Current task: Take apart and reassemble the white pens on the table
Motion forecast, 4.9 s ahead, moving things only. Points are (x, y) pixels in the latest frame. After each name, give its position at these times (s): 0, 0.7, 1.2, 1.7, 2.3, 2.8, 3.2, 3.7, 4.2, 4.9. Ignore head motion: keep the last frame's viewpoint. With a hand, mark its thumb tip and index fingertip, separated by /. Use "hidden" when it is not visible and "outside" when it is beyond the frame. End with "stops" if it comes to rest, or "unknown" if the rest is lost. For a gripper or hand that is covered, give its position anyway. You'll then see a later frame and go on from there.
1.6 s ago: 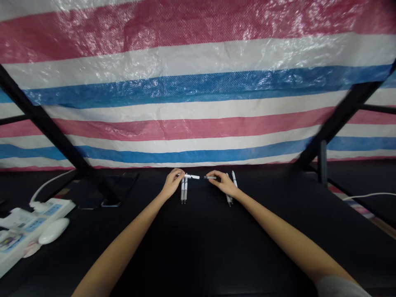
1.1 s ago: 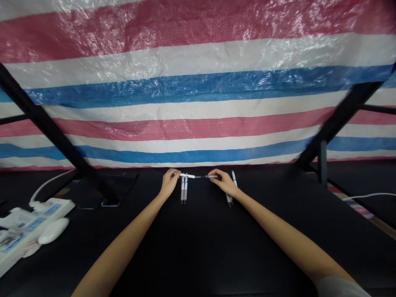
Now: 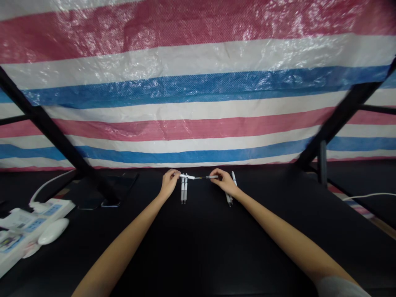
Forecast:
left hand: (179, 172)/(181, 177) (187, 176)/(187, 180) stops
right hand: (212, 179)/(211, 177) (210, 181)/(210, 179) (208, 183)/(210, 180) (208, 183)/(209, 181) (210, 175)/(210, 186) (208, 177)/(210, 186) (207, 181)/(209, 179) (208, 181)/(208, 178) (207, 181)/(208, 180) (208, 178)/(209, 185)

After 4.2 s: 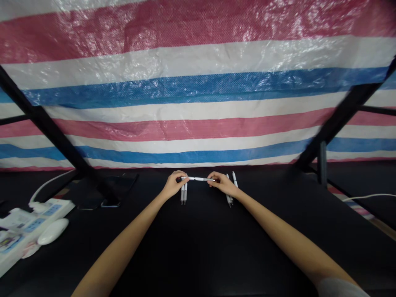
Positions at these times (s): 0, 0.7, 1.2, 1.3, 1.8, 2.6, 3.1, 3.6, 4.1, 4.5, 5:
white pen with grey grip: (199, 179) (198, 179) (192, 175) (187, 176) (180, 187) (177, 186) (176, 187) (175, 186) (177, 187) (176, 186) (181, 186)
left hand: (189, 178)/(189, 178) (189, 178)/(189, 178) (181, 171)/(181, 174) (176, 167)/(177, 171) (179, 169)/(181, 165) (178, 169)/(178, 166) (178, 170)/(176, 170) (177, 169)/(178, 166) (178, 170)/(177, 169) stops

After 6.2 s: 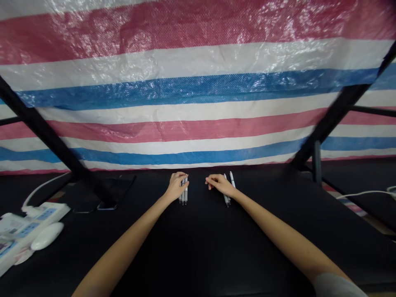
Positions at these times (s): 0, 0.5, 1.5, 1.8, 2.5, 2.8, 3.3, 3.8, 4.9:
white pen with grey grip: (226, 199) (224, 192) (204, 178) (203, 180) (199, 179) stops
left hand: (187, 181)/(189, 177) (188, 181)/(190, 178) (191, 181)/(193, 176) (190, 179)/(192, 180) (184, 174)/(184, 184) (188, 177)/(187, 176) (187, 176)/(187, 180) (189, 178)/(188, 182) (191, 181)/(190, 180)
right hand: (206, 178)/(207, 185) (217, 178)/(221, 180) (210, 181)/(206, 177) stops

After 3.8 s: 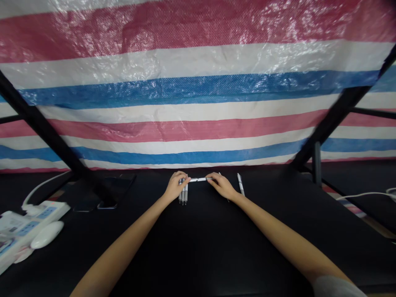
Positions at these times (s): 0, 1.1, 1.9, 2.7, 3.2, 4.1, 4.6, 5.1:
left hand: (189, 178)/(188, 182) (191, 181)/(190, 179) (188, 176)/(187, 187) (190, 179)/(190, 180) (188, 177)/(188, 181) (179, 172)/(182, 177) stops

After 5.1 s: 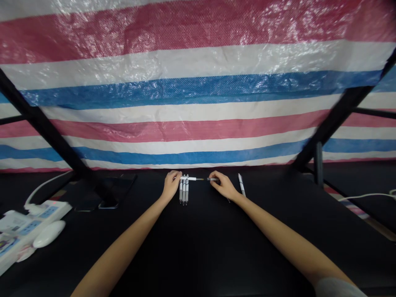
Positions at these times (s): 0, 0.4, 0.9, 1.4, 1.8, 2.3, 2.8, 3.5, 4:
left hand: (181, 172)/(183, 178) (183, 172)/(184, 179) (189, 178)/(189, 181) (190, 178)/(190, 181) (191, 181)/(192, 182) (193, 183)/(192, 183) (191, 182)/(191, 182) (191, 180)/(190, 181) (189, 179)/(188, 179)
right hand: (213, 182)/(210, 180) (212, 182)/(209, 180) (209, 184)/(206, 181) (208, 184)/(205, 182) (208, 182)/(204, 181) (208, 182)/(205, 184) (207, 182)/(207, 184) (209, 177)/(212, 188) (209, 180)/(208, 181)

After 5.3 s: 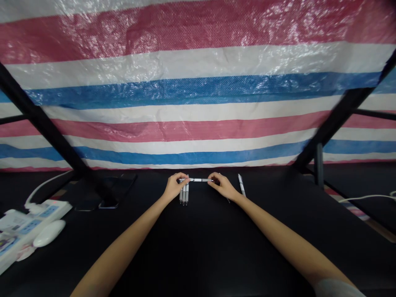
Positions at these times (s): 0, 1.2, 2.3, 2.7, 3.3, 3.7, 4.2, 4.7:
white pen with grey grip: (197, 180) (197, 181) (192, 177) (183, 185) (180, 187) stops
left hand: (189, 179)/(188, 179) (190, 179)/(189, 179) (182, 172)/(180, 167) (180, 172)/(180, 164) (180, 172)/(181, 164) (181, 172)/(182, 167) stops

